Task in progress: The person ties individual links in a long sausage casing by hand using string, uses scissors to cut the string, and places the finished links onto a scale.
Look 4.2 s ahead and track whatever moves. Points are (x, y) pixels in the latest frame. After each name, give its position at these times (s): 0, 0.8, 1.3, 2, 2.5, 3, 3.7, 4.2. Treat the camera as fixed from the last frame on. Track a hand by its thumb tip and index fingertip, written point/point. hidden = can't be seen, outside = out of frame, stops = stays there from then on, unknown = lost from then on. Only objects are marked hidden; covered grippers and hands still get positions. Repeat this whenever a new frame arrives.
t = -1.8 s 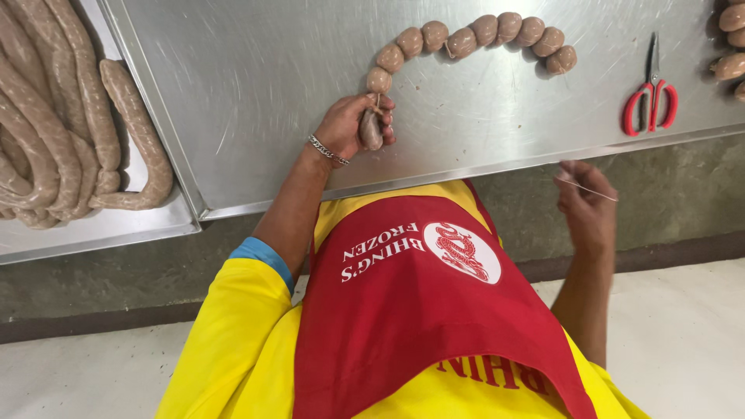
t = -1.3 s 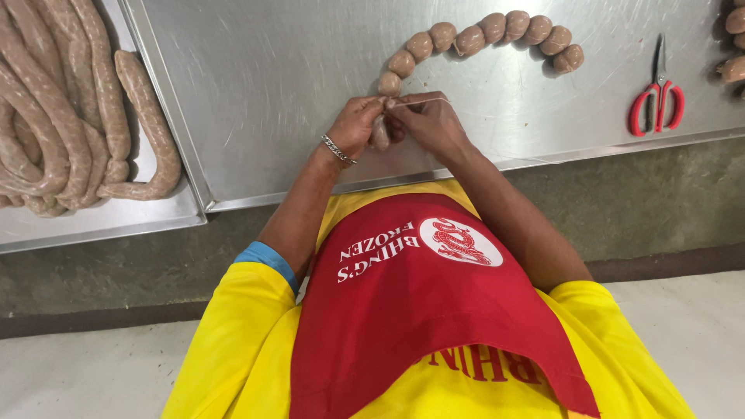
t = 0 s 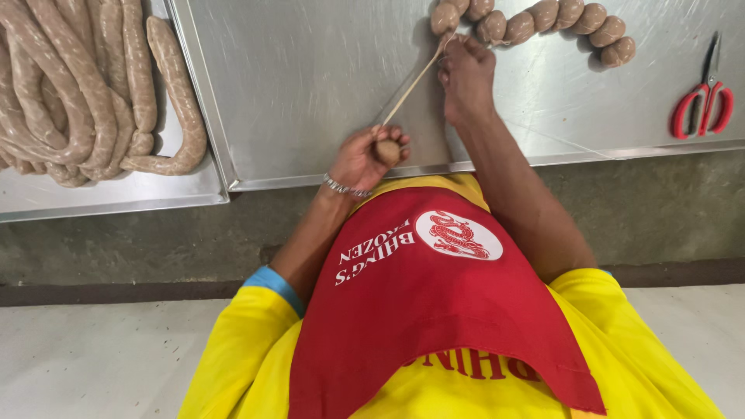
chain of tied sausage links: (512, 28) outside outside stops
small sausage end piece: (388, 151) (336, 156) (315, 32) hidden hidden outside hidden hidden
white string: (547, 137) (642, 90) (586, 91) (578, 75) (618, 79) (587, 84) (547, 139) (511, 153)
left hand: (377, 123)/(379, 141) (320, 138)/(326, 146) outside unknown
right hand: (448, 41)/(447, 41) outside (501, 128)/(492, 129) (559, 154)/(553, 150) (599, 144)/(589, 143) (584, 148)/(578, 145) (524, 174)/(537, 123) (519, 191)/(505, 130)

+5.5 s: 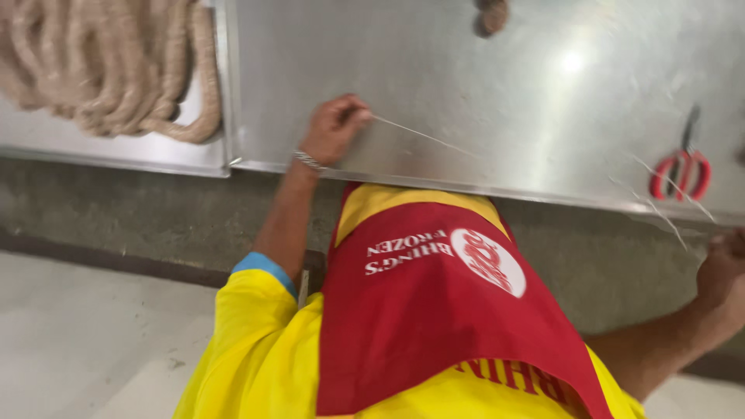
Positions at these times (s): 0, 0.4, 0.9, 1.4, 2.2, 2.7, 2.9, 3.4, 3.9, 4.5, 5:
white string: (436, 140) (466, 155) (490, 125) (456, 130) (416, 135) (391, 124) (386, 116) (462, 137) (445, 138) (440, 125) (437, 143)
left hand: (374, 115)/(371, 119) (445, 147)/(442, 146) (475, 134)/(483, 150) (437, 140)/(433, 142) (396, 100)/(399, 87) (371, 97)/(375, 85) (358, 112)/(358, 91) (407, 141)/(405, 146) (431, 146)/(428, 145) (436, 137)/(446, 142) (427, 141)/(436, 142)

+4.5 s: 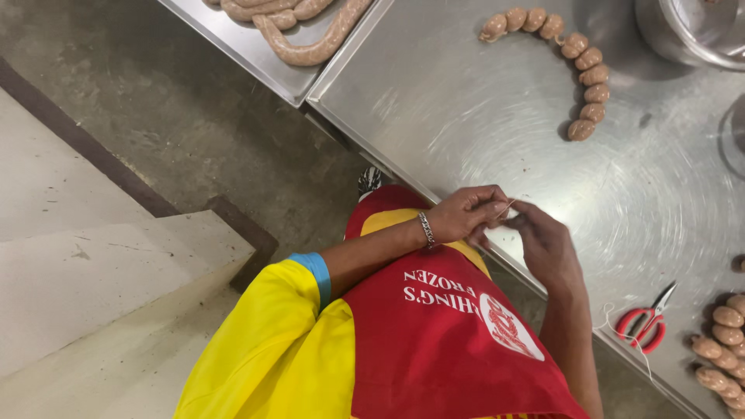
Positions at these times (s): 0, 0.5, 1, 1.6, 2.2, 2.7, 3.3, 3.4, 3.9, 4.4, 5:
white string: (512, 200) (498, 211) (528, 214) (543, 234) (549, 235) (591, 283) (573, 302) (572, 289) (570, 268) (565, 137) (548, 385)
long untied sausage: hidden hidden hidden (338, 23) outside (493, 151) (529, 145) (511, 129) (498, 138) (543, 112) (569, 175)
left hand: (502, 207)/(505, 215) (493, 205)/(497, 210) (496, 212)/(496, 211) (362, 83)/(334, 42) (423, 20)/(410, 10) (544, 222)/(533, 200) (521, 136)/(509, 87) (476, 108)/(446, 65) (464, 61)/(446, 46) (466, 17)/(462, 1) (582, 292)/(629, 290)
right hand: (518, 218)/(508, 194) (489, 214)/(487, 219) (534, 207)/(549, 163) (544, 241)/(594, 234) (546, 237)/(602, 234) (592, 276)/(652, 289) (641, 354)/(651, 356) (581, 288)/(634, 307) (553, 248)/(599, 255) (534, 157)/(593, 120) outside

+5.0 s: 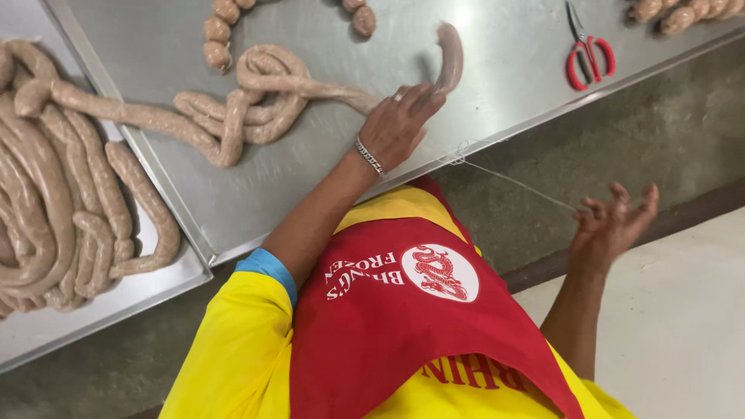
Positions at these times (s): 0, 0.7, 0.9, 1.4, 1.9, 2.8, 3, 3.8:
white string: (518, 184) (426, 138) (422, 105) (449, 126) (436, 136) (417, 135) (425, 140) (404, 153)
long untied sausage: (268, 99) (276, 112) (275, 110) (252, 109) (223, 121) (219, 127) (221, 123) (201, 130)
left hand: (417, 124)/(425, 85) (384, 175)/(364, 170) (359, 166)/(355, 151) (393, 158)/(386, 138) (342, 189)/(349, 157) (369, 186)/(354, 158) (359, 179)/(354, 158) (360, 171)/(341, 137)
right hand: (622, 198)/(654, 189) (409, 180)/(411, 129) (405, 140)/(395, 82) (433, 71)/(449, 15) (444, 104)/(450, 42) (441, 128)/(429, 124) (456, 125)/(451, 123) (440, 135)/(414, 113)

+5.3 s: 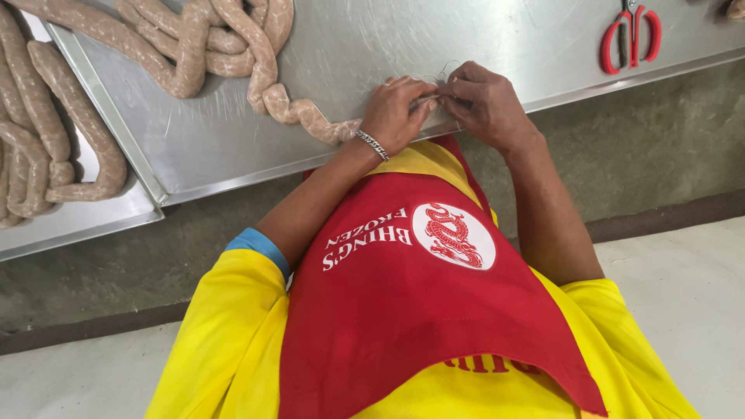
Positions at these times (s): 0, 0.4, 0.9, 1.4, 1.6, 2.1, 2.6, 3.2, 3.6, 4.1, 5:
white string: (443, 81) (456, 87) (468, 106) (491, 130) (495, 124) (534, 130) (553, 152) (440, 118) (539, 153) (517, 132) (453, 118)
long untied sausage: (231, 49) (232, 41) (240, 31) (241, 43) (246, 37) (245, 38) (235, 56) (231, 40) (226, 34) (241, 44) (236, 30)
left hand: (433, 103)/(433, 90) (438, 101)/(439, 98) (412, 113)/(420, 118) (413, 91)/(422, 96) (425, 86)/(432, 93) (412, 93)/(421, 100) (396, 68)/(401, 75) (430, 91)/(436, 101) (423, 84)/(429, 95) (427, 79)/(426, 94) (440, 125)/(441, 66)
right hand: (444, 101)/(440, 88) (455, 95)/(449, 76) (532, 100)/(526, 118) (596, 145)/(593, 165) (569, 142)/(607, 118) (661, 169)/(656, 172) (690, 173)/(667, 188) (450, 149)/(466, 98) (671, 185)/(648, 173) (483, 157)/(480, 159) (448, 101)/(446, 100)

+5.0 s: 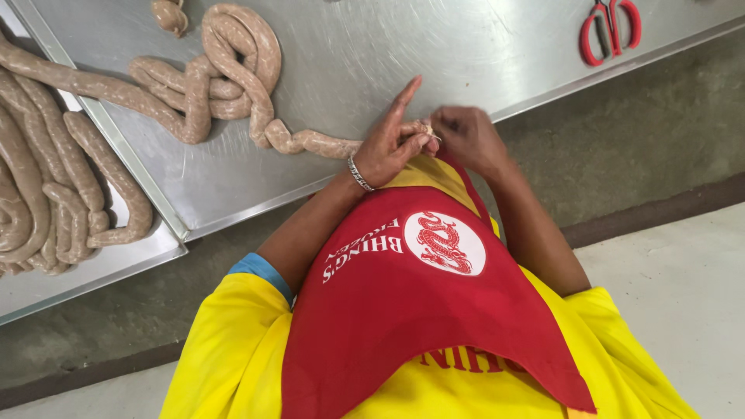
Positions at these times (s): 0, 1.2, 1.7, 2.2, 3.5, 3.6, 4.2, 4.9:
white string: (438, 135) (439, 133) (476, 152) (428, 139) (447, 128) (449, 126) (496, 132) hidden
long untied sausage: (231, 84) (237, 102) (236, 94) (240, 96) (237, 98) (237, 96) (239, 95) (250, 89)
left hand: (425, 143)/(419, 90) (429, 143)/(433, 116) (427, 119)/(436, 122) (429, 134)/(436, 129) (442, 141)/(453, 107) (440, 142)/(445, 90) (428, 105)/(437, 114) (255, 106)/(272, 82)
right hand: (431, 121)/(430, 119) (440, 124)/(439, 119) (453, 178)/(452, 174) (439, 147)/(438, 141) (458, 122)/(455, 122) (461, 115)/(458, 115) (521, 166)/(511, 170) (398, 163)/(382, 126)

